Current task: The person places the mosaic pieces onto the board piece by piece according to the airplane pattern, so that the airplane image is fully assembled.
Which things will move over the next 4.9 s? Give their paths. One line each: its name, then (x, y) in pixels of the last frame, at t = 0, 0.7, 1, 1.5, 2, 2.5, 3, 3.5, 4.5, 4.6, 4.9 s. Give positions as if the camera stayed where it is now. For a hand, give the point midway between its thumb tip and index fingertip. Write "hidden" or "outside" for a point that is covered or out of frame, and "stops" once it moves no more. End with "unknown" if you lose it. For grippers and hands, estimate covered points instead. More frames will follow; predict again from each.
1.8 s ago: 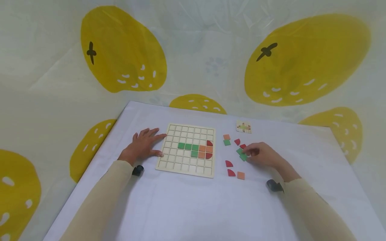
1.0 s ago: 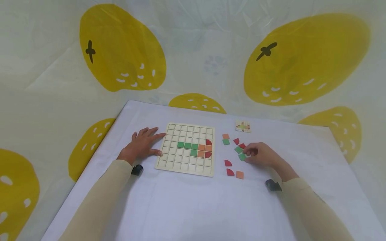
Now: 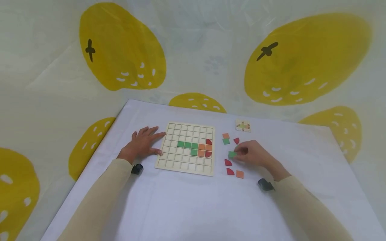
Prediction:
green square tile: (232, 155) (221, 154) (217, 155) (211, 153) (205, 153) (200, 153) (194, 154) (192, 153) (187, 152) stops
right hand: (237, 157) (225, 157) (221, 156) (215, 155) (209, 156) (204, 157) (199, 157) (196, 156) (192, 154) stops

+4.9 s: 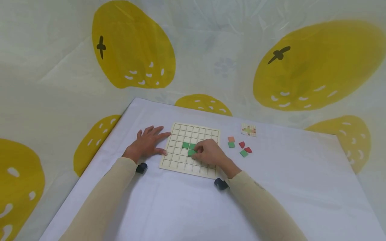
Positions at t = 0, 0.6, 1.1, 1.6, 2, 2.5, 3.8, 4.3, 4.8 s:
green square tile: (244, 153) (244, 153) (244, 153) (244, 153) (244, 153) hidden (243, 154) (240, 155) (235, 154)
right hand: (196, 155) (196, 155) (196, 155) (196, 154) (203, 151) (224, 148) (248, 153) (245, 156) (239, 155)

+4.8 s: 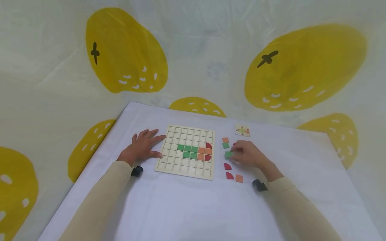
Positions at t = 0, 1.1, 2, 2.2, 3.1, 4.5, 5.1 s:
green square tile: (229, 155) (203, 156) (194, 155) (192, 155) (184, 154) (180, 153) (180, 153)
right hand: (233, 156) (208, 159) (198, 158) (196, 158) (188, 156) (184, 155) (184, 156)

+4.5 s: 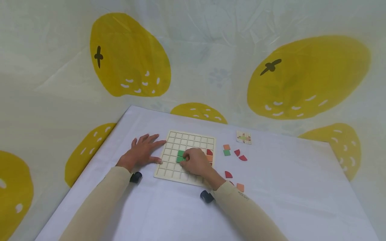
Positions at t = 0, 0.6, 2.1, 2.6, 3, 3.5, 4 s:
green square tile: (227, 153) (227, 153) hidden (228, 152) (227, 152) (222, 153) (213, 155)
right hand: (184, 161) (184, 162) (227, 152) (232, 152) (232, 153) (225, 156) (216, 157)

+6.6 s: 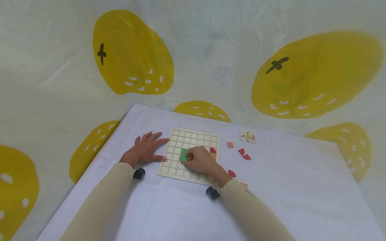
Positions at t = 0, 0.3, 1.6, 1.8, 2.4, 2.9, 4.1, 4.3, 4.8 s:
green square tile: (183, 158) (183, 158) (178, 158) stops
right hand: (188, 163) (186, 162) (182, 160) (181, 160) (179, 159) (179, 158) (189, 157) (196, 158) (214, 162)

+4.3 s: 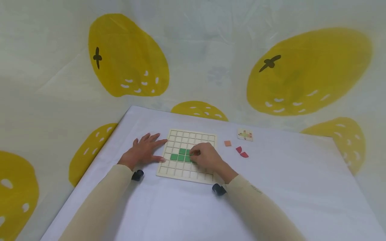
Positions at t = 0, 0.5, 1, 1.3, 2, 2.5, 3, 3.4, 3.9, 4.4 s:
right hand: (193, 157) (212, 161) (233, 173) (232, 183) (236, 179) (234, 183) (234, 183) (235, 182) (234, 182) (230, 179)

